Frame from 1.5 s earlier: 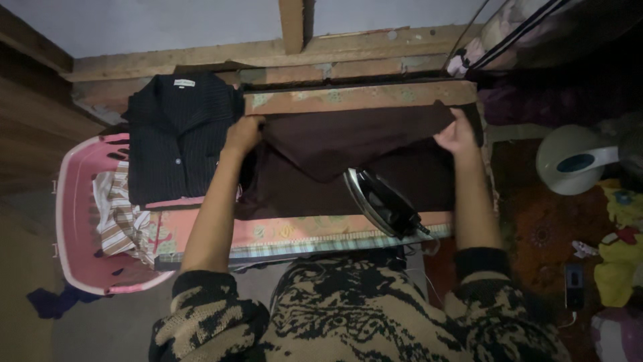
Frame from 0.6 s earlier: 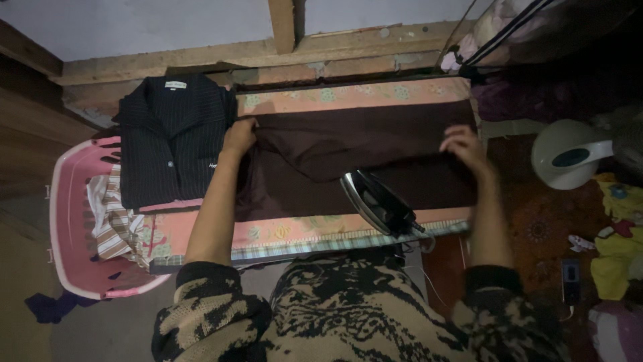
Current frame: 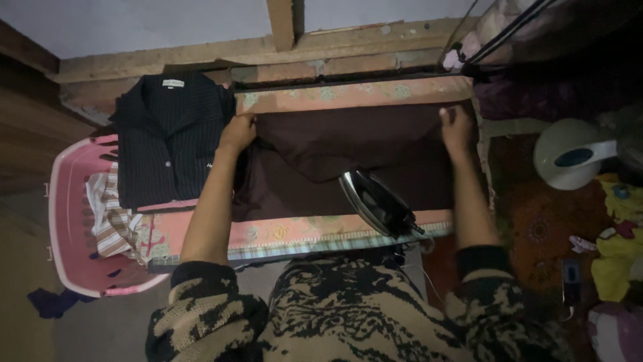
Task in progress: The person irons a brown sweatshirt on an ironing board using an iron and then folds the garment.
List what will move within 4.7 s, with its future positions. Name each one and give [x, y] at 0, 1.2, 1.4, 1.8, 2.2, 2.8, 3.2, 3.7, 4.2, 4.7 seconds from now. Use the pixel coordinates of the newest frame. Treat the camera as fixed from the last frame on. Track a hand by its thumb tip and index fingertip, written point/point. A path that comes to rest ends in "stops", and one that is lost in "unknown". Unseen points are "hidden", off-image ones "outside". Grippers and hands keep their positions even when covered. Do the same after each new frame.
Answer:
black and silver iron: [377, 205] [377, 205] [372, 203] [354, 180] [338, 143] [401, 143] [421, 165] [330, 220] [333, 225] [333, 225]
left hand: [251, 123]/[255, 119] [303, 166]/[288, 138] [287, 153]/[260, 123] [290, 164]/[258, 124] [291, 168]/[258, 124] [292, 169]/[259, 125] [292, 166]/[259, 124] [297, 160]/[285, 132] [281, 154]/[271, 131] [306, 171]/[305, 149]
right hand: [438, 108]/[451, 105] [385, 168]/[386, 155] [368, 197]/[369, 181] [361, 174]/[358, 164] [339, 131]/[350, 123] [410, 128]/[426, 125] [425, 149]/[431, 149] [331, 223]/[327, 208] [456, 145]/[479, 136] [449, 144]/[481, 136]

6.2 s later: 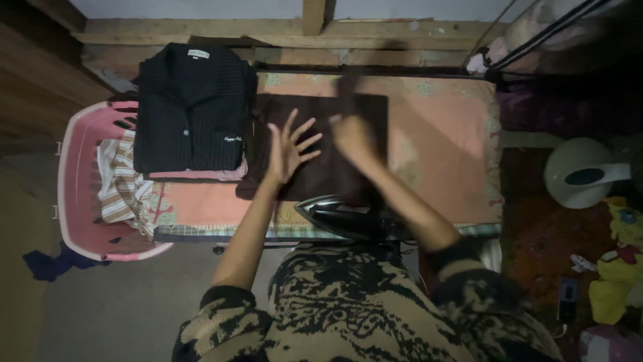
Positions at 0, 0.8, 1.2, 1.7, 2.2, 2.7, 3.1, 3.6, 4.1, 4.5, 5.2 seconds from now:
brown sweatshirt: [321, 149] [323, 148] [315, 144] [318, 148] [317, 149] [318, 150] [332, 157] [349, 159] [348, 157] [349, 158] [340, 157]
black and silver iron: [344, 217] [344, 217] [344, 217] [342, 219] [437, 189] [467, 168] stops
left hand: [274, 128]/[296, 115] [299, 143]/[294, 124] [283, 134]/[281, 113] [285, 134]/[282, 114] [283, 132]/[276, 120] [287, 137]/[279, 128] [304, 147]/[287, 145] [327, 156]/[317, 131] [322, 203]/[300, 172] [316, 194]/[301, 161] [292, 200]/[276, 171]
right hand: [335, 120]/[342, 132] [304, 188]/[302, 164] [276, 183]/[266, 168] [334, 227]/[335, 207] [442, 173]/[448, 153] [386, 150]/[398, 144] [376, 153]/[386, 139] [337, 126]/[338, 105] [329, 133]/[332, 108] [329, 116]/[331, 110] [312, 106]/[314, 88]

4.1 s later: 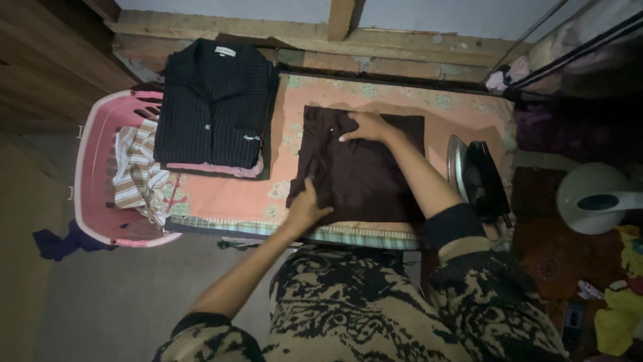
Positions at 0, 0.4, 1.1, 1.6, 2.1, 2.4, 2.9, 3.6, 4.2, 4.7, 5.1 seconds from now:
brown sweatshirt: [360, 167] [361, 168] [353, 166] [357, 168] [385, 148] [409, 135] [404, 100] [362, 154] [363, 167] [362, 173] [361, 178]
left hand: [330, 210]/[311, 177] [325, 201]/[313, 166] [301, 204]/[288, 174] [340, 169]/[339, 144] [328, 137]/[307, 100] [367, 118]/[362, 60] [380, 49]/[380, 30] [310, 218]/[323, 203] [300, 142]/[295, 134] [325, 106]/[313, 101] [334, 130]/[332, 120]
right hand: [343, 141]/[348, 117] [345, 125]/[346, 119] [329, 113]/[333, 97] [397, 171]/[413, 163] [413, 126]/[418, 95] [419, 123]/[397, 100] [487, 73]/[491, 47] [403, 215]/[393, 201] [419, 162]/[419, 155] [407, 110]/[406, 106] [409, 118]/[411, 109]

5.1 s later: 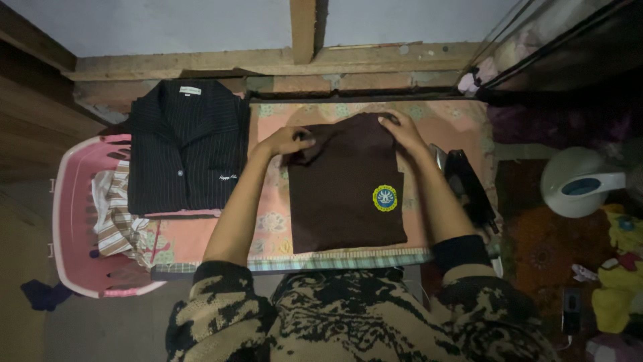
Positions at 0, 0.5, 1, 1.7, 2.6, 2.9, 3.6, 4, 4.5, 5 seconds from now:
brown sweatshirt: [345, 185] [347, 185] [346, 187] [347, 186] [350, 186] [349, 185] [340, 169] [340, 175] stops
black and silver iron: [463, 187] [463, 187] [463, 187] [463, 187] [463, 187] [463, 187] [463, 187] [463, 187] [463, 187] [445, 184]
left hand: [311, 143]/[309, 133] [308, 149]/[309, 140] [309, 149]/[318, 138] [317, 164]/[311, 154] [300, 149]/[298, 124] [304, 132]/[290, 129] [298, 173]/[277, 161] [301, 199]/[288, 187] [302, 207]/[291, 201] [310, 222]/[289, 198]
right hand: [381, 122]/[383, 113] [382, 121]/[383, 118] [382, 120]/[383, 117] [385, 122]/[386, 117] [385, 120]/[387, 116] [384, 125]/[396, 111] [381, 192]/[397, 178] [378, 186]/[391, 172] [389, 178]/[393, 169] [455, 177]/[474, 168]

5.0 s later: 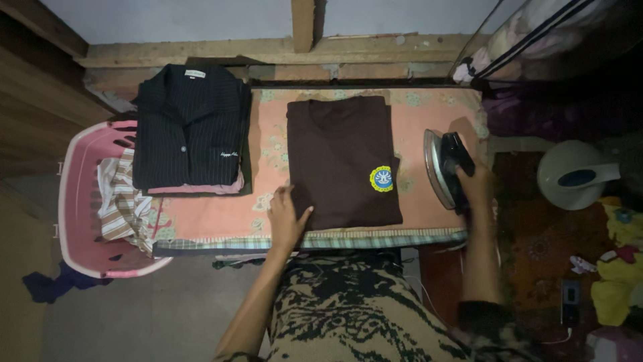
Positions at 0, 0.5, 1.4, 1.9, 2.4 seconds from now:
black and silver iron: [448, 169] [364, 173] [381, 143] [321, 159] [310, 182]
left hand: [311, 209]/[290, 185] [311, 181]/[302, 158] [311, 182]/[305, 159] [279, 181]/[270, 159] [274, 183]/[267, 158]
right hand: [457, 167]/[476, 158] [374, 177]/[384, 150] [388, 135]/[400, 108] [326, 157]/[329, 128] [306, 182]/[306, 151]

